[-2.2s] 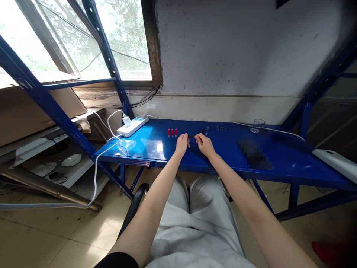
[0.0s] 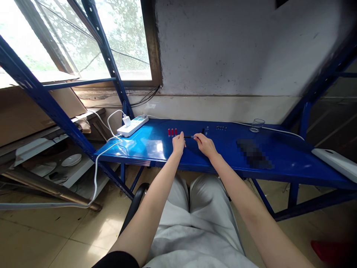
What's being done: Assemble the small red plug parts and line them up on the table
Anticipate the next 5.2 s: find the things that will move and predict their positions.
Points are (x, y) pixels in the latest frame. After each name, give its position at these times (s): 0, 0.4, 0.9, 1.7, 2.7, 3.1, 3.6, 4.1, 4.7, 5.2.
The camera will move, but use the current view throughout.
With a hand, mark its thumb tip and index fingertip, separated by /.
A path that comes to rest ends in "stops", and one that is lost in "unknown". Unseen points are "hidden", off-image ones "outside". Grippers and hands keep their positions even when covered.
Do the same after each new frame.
black plug sleeve: (187, 137) (189, 137) (190, 135) (194, 138) (205, 133) stops
clear plug tip: (192, 137) (194, 137) (194, 135) (194, 135) hidden hidden hidden (207, 134) stops
left hand: (183, 132)/(184, 141) (185, 131)/(187, 138) (191, 135)/(191, 133) (193, 135)/(193, 137) (188, 135)/(188, 137) stops
right hand: (196, 139)/(193, 137) (196, 139)/(193, 136) (197, 139)/(194, 135) (194, 140)/(193, 140) (204, 136)/(206, 137) (204, 135)/(206, 137) (202, 135)/(204, 136) (207, 136)/(208, 137) stops

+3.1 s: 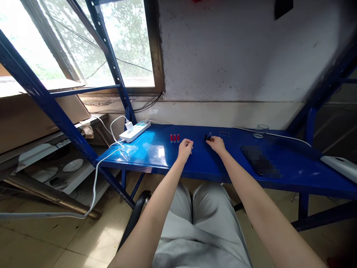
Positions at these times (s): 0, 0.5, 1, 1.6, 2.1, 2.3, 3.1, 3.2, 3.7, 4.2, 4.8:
red plug sleeve: (178, 137) (178, 137) (178, 137) (178, 137) (178, 137) (178, 137) (178, 137) (178, 137) (178, 137) (178, 138) (191, 137)
clear plug tip: (178, 141) (178, 141) (178, 141) (178, 141) (178, 141) (178, 141) (178, 141) hidden hidden hidden (195, 139)
left hand: (193, 142)/(192, 144) (193, 142)/(193, 144) (193, 142)/(192, 144) (193, 142)/(192, 144) (193, 143)/(192, 145) (193, 143)/(192, 144) (193, 142)/(194, 144) (189, 137)/(190, 137) (179, 136)/(178, 133) (179, 136)/(179, 137) (191, 136)/(191, 136)
right hand: (207, 141)/(209, 143) (205, 141)/(207, 142) (210, 142)/(211, 143) (208, 142)/(210, 144) (208, 142)/(210, 143) (209, 143)/(210, 144) (204, 143)/(202, 143) stops

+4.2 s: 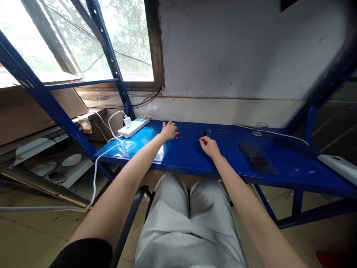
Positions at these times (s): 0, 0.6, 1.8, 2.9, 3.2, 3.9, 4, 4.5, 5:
red plug sleeve: (177, 134) (190, 133) (192, 138) (194, 141) (194, 142) (207, 139) stops
clear plug tip: hidden (193, 136) (196, 139) (195, 138) hidden hidden hidden hidden (209, 138)
left hand: (178, 132)/(178, 133) (189, 132)/(190, 133) (189, 137)/(190, 136) (194, 138)/(193, 139) (195, 139)/(195, 140) (188, 137)/(188, 138) stops
right hand: (201, 141)/(199, 142) (200, 140)/(199, 142) (199, 139)/(198, 139) (194, 143)/(194, 143) (193, 144)/(194, 147) (206, 140)/(208, 143) stops

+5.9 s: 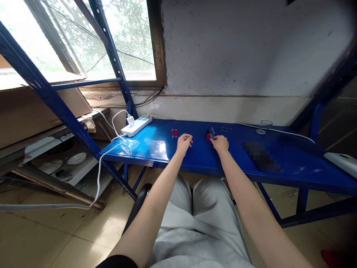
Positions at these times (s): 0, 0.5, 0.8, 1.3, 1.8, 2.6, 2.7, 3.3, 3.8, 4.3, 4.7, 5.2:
red plug sleeve: (176, 132) (176, 132) (176, 132) (176, 132) (176, 132) (177, 132) (177, 133) (182, 129) (190, 132) (193, 137) stops
clear plug tip: (176, 136) (176, 136) (176, 136) (176, 136) (176, 136) hidden hidden hidden (194, 133) (197, 137) stops
left hand: (192, 137)/(192, 138) (193, 138)/(194, 139) (194, 139)/(196, 138) (174, 126)/(172, 125) (176, 128)/(177, 125) (177, 130)/(179, 131) (178, 130)/(179, 131) (182, 124)/(183, 127) (187, 130)/(190, 131) (190, 135)/(193, 135) stops
right hand: (211, 139)/(211, 141) (210, 139)/(213, 139) (214, 136)/(216, 136) (213, 133)/(213, 134) (213, 133)/(213, 134) (213, 133)/(213, 135) (213, 133)/(213, 135) (213, 133)/(213, 135) (201, 137)/(201, 138) (198, 138)/(197, 139) (198, 138)/(198, 140) (197, 140)/(195, 138)

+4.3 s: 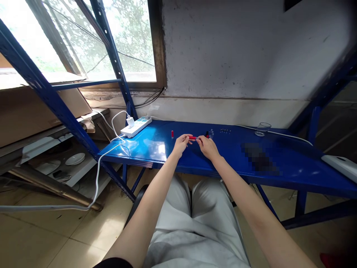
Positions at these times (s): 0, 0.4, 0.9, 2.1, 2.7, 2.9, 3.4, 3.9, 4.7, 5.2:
red plug sleeve: (192, 138) (193, 139) (193, 139) (193, 138) (206, 139) stops
clear plug tip: (197, 138) (197, 140) (197, 139) (213, 139) (213, 141) (213, 141) (213, 141) hidden hidden hidden
left hand: (190, 136)/(192, 136) (190, 137)/(193, 137) (190, 136)/(192, 137) (196, 139)/(195, 140) (208, 141)/(206, 142) (208, 141)/(206, 143) (208, 142)/(205, 142) (181, 124)/(179, 123) (174, 132)/(171, 129) (176, 134)/(177, 132)
right hand: (197, 140)/(197, 140) (198, 140)/(197, 142) (197, 142)/(195, 139) (212, 141)/(211, 142) (212, 142)/(212, 144) (212, 143)/(212, 144) (212, 142)/(213, 144) (216, 138)/(217, 138) (213, 138)/(213, 139) (213, 138)/(212, 139)

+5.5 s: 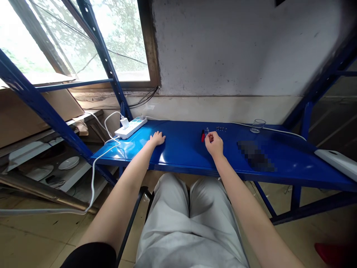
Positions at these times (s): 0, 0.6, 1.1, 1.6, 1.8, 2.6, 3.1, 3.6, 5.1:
red plug sleeve: hidden hidden (181, 133) (182, 140) (182, 139) (183, 135) (182, 134) (181, 134) (202, 142)
clear plug tip: hidden hidden hidden hidden hidden (187, 135) (186, 137) (186, 138) (209, 142)
left hand: (165, 136)/(162, 132) (160, 140)/(164, 134) (181, 134)/(184, 126) (182, 137)/(186, 132) (183, 137)/(186, 133) (180, 133)/(180, 133) (182, 135)/(181, 133) (182, 134)/(182, 134) (204, 143)/(201, 144)
right hand: (207, 137)/(207, 138) (207, 137)/(206, 138) (188, 139)/(186, 133) (181, 142)/(181, 137) (182, 141)/(181, 137) (190, 136)/(186, 135) (187, 140)/(186, 138) (188, 140)/(185, 137) (209, 144)/(210, 145)

